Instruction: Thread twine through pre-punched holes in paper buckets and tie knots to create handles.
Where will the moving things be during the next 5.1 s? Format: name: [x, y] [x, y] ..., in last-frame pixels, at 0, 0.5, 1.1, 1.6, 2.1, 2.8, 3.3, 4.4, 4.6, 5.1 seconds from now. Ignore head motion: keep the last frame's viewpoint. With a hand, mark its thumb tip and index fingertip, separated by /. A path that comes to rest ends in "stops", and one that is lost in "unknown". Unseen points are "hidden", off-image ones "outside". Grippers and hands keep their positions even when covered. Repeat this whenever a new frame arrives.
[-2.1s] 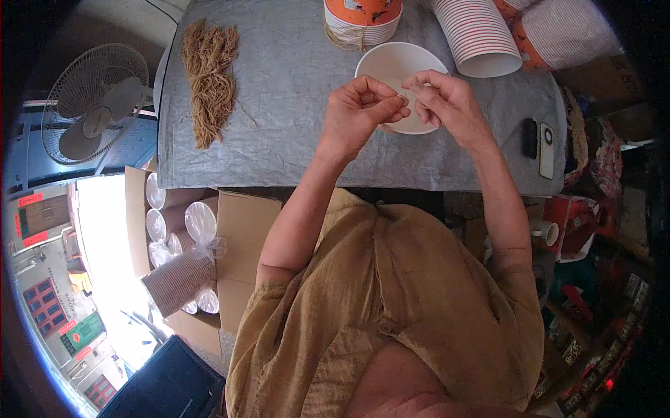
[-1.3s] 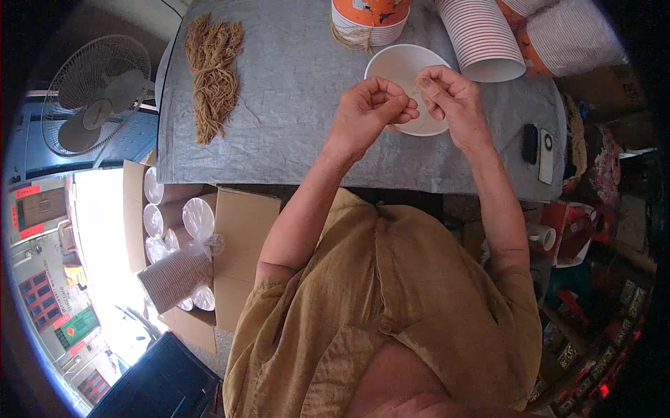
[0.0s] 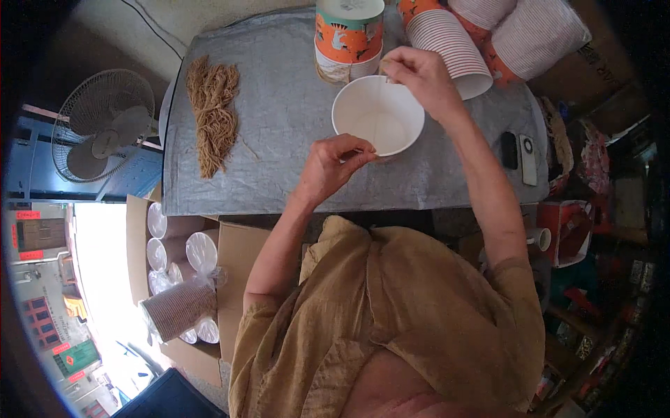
orange printed paper bucket: [378, 115] [413, 83] outside [356, 2] [350, 26] [347, 34] [348, 40] [348, 43] [352, 43] [346, 36]
piece of jute twine: hidden hidden hidden [332, 34] [336, 54] [341, 64] [344, 71] [346, 75] [350, 74] hidden
left hand: [371, 157]/[369, 147] [351, 121]/[358, 115] outside [300, 17]/[305, 9] [313, 47]/[323, 44] [318, 53]/[324, 57] [313, 58]/[321, 62] [315, 63]/[325, 67] [318, 63]/[328, 67] [322, 86]/[324, 93]
right hand: [388, 66]/[386, 67] [464, 130]/[459, 74] outside outside outside [344, 6]/outside [344, 16]/outside [342, 23]/outside [345, 23]/outside [375, 18]/outside

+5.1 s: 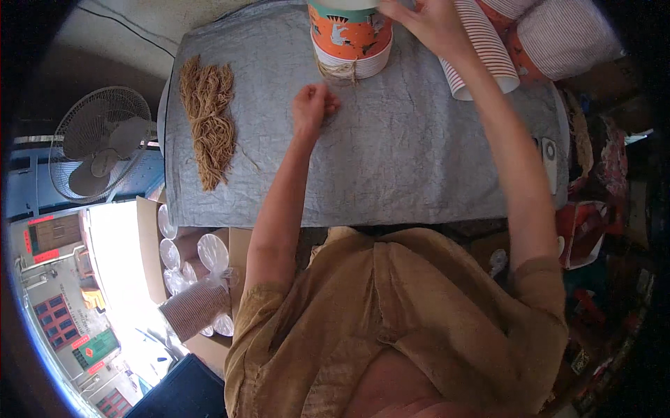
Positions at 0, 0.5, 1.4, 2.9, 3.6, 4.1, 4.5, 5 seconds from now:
orange printed paper bucket: [349, 27] [349, 21] [349, 21] [349, 21] [357, 24] outside stops
orange printed paper bucket: hidden [496, 89] [491, 89] [378, 151] [385, 166] stops
stack of paper buckets with twine handles: [353, 64] [353, 64] [353, 64] [353, 64] [354, 53] [353, 27] stops
left hand: [326, 82]/[329, 89] [480, 81]/[484, 72] [479, 82]/[477, 72] [257, 150]/[256, 146] outside outside outside outside
right hand: [383, 11]/outside [498, 76]/[489, 71] [489, 76]/[480, 73] [396, 198]/[393, 193] [442, 107]/[428, 100] [395, 23]/[375, 17] [385, 9]/[370, 2] [383, 13]/[370, 5]

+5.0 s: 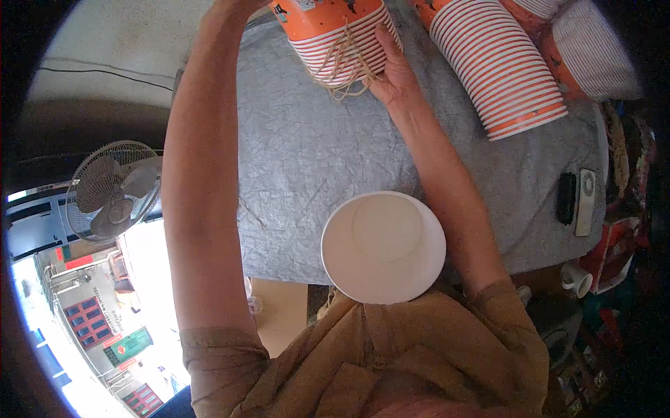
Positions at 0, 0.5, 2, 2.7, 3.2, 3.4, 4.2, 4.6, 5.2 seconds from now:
orange printed paper bucket: [327, 15] [362, 53] [321, 84] [321, 84] [321, 84] [321, 84] hidden hidden hidden
orange printed paper bucket: [383, 247] [383, 247] [363, 278] [391, 242] [378, 246] stops
stack of paper buckets with twine handles: [347, 52] [364, 89] [342, 118] stops
piece of jute twine: [256, 208] [256, 208] [256, 208] [256, 208] [279, 228] [290, 238] [346, 283] [378, 299] [350, 287]
left hand: outside [359, 40]/outside [322, 227]/[327, 206] [336, 169]/[344, 163] [265, 210]/[259, 214] [271, 221]/[268, 224] [382, 312]/[375, 303] [365, 304]/[364, 285] [385, 312]/[387, 302]
right hand: [381, 29]/[365, 19] [418, 120]/[410, 125] [396, 281]/[436, 233] [404, 246]/[438, 222] [417, 243]/[428, 230] [411, 255]/[411, 251] [396, 310]/[398, 306] [404, 314]/[405, 313] [405, 310]/[406, 309]

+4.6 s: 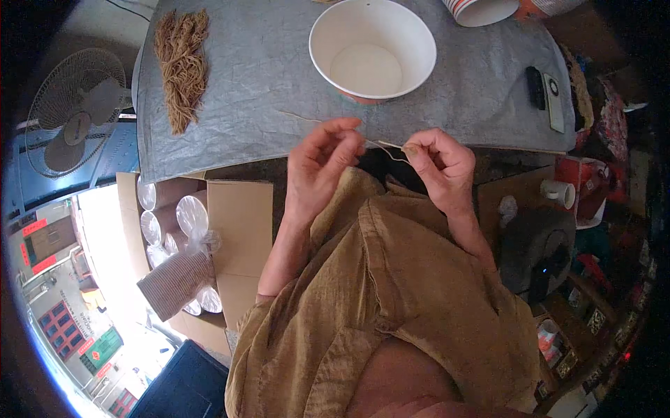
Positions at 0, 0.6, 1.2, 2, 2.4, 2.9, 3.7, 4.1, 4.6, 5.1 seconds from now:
orange printed paper bucket: [373, 50] [373, 50] [373, 50] [378, 76] [390, 89] [394, 91] [392, 78] [378, 57] [372, 51] [368, 43]
piece of jute twine: [372, 142] [338, 124] [338, 123] [417, 113] [402, 138] [403, 140] [392, 131] [396, 93] [397, 103] [407, 103]
left hand: [358, 145]/[354, 122] [385, 150]/[385, 137] [378, 146]/[380, 143] [355, 150]/[370, 131] [363, 160]/[379, 145] [366, 166]/[382, 146] [372, 152]/[385, 134] [372, 123]/[392, 111] [378, 111]/[392, 98] [363, 97]/[377, 88]
right hand: [409, 148]/[409, 150] [409, 147]/[409, 149] [402, 150]/[402, 146] [428, 101]/[432, 106] [409, 125]/[418, 127] [409, 128]/[419, 129] [403, 127]/[411, 129] [407, 92]/[405, 94] [397, 113]/[393, 110] [408, 116]/[406, 118]

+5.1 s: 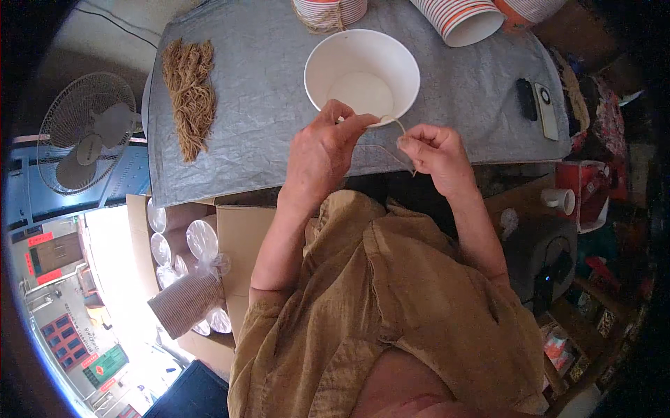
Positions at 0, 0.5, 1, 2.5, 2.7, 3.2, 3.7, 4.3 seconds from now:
orange printed paper bucket: [361, 77] [363, 78] [350, 69] [354, 75] stops
piece of jute twine: [401, 131] [400, 119] [389, 140] [407, 121] [405, 121] [398, 127] [396, 130] [391, 121]
left hand: [360, 129]/[372, 120] [363, 131]/[374, 120] [354, 118]/[365, 100] [391, 127]/[396, 126] [389, 128]/[394, 121] [385, 133]/[385, 125] [383, 133]/[381, 123] [380, 120]/[383, 114]
right hand: [402, 143]/[401, 145] [382, 136]/[384, 129] [399, 165]/[399, 169] [419, 112]/[416, 115] [418, 108]/[410, 110] [403, 117]/[401, 122] [400, 120]/[396, 125] [404, 131]/[404, 120]

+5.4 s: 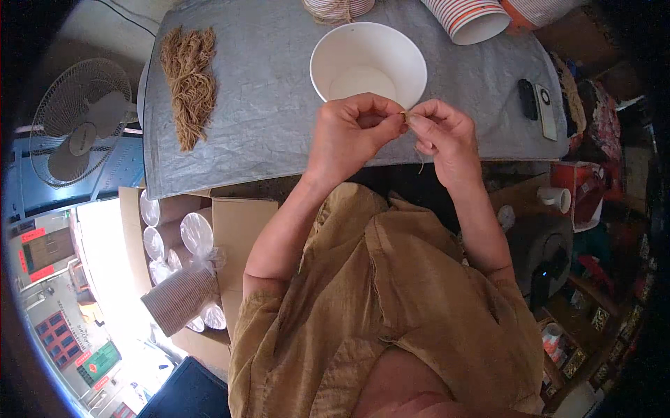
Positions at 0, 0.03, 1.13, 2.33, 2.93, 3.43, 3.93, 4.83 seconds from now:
orange printed paper bucket: [368, 65] [368, 65] [368, 65] [368, 65] [368, 65] [368, 65] [368, 65] [377, 78]
piece of jute twine: [405, 116] [405, 116] [410, 122] [407, 123] [408, 124] [411, 125] [417, 120] [440, 138]
left hand: [399, 119]/[398, 114] [398, 118]/[398, 114] [403, 124]/[404, 119] [398, 124]/[395, 122] [400, 124]/[399, 119] [400, 120]/[401, 121] [403, 123]/[406, 115] [392, 133]/[397, 125]
right hand: [414, 119]/[412, 119] [412, 119]/[411, 120] [417, 111]/[409, 112] [418, 117]/[409, 116] [419, 118]/[411, 120] [418, 117]/[413, 119] [429, 109]/[422, 112] [466, 150]/[466, 151]

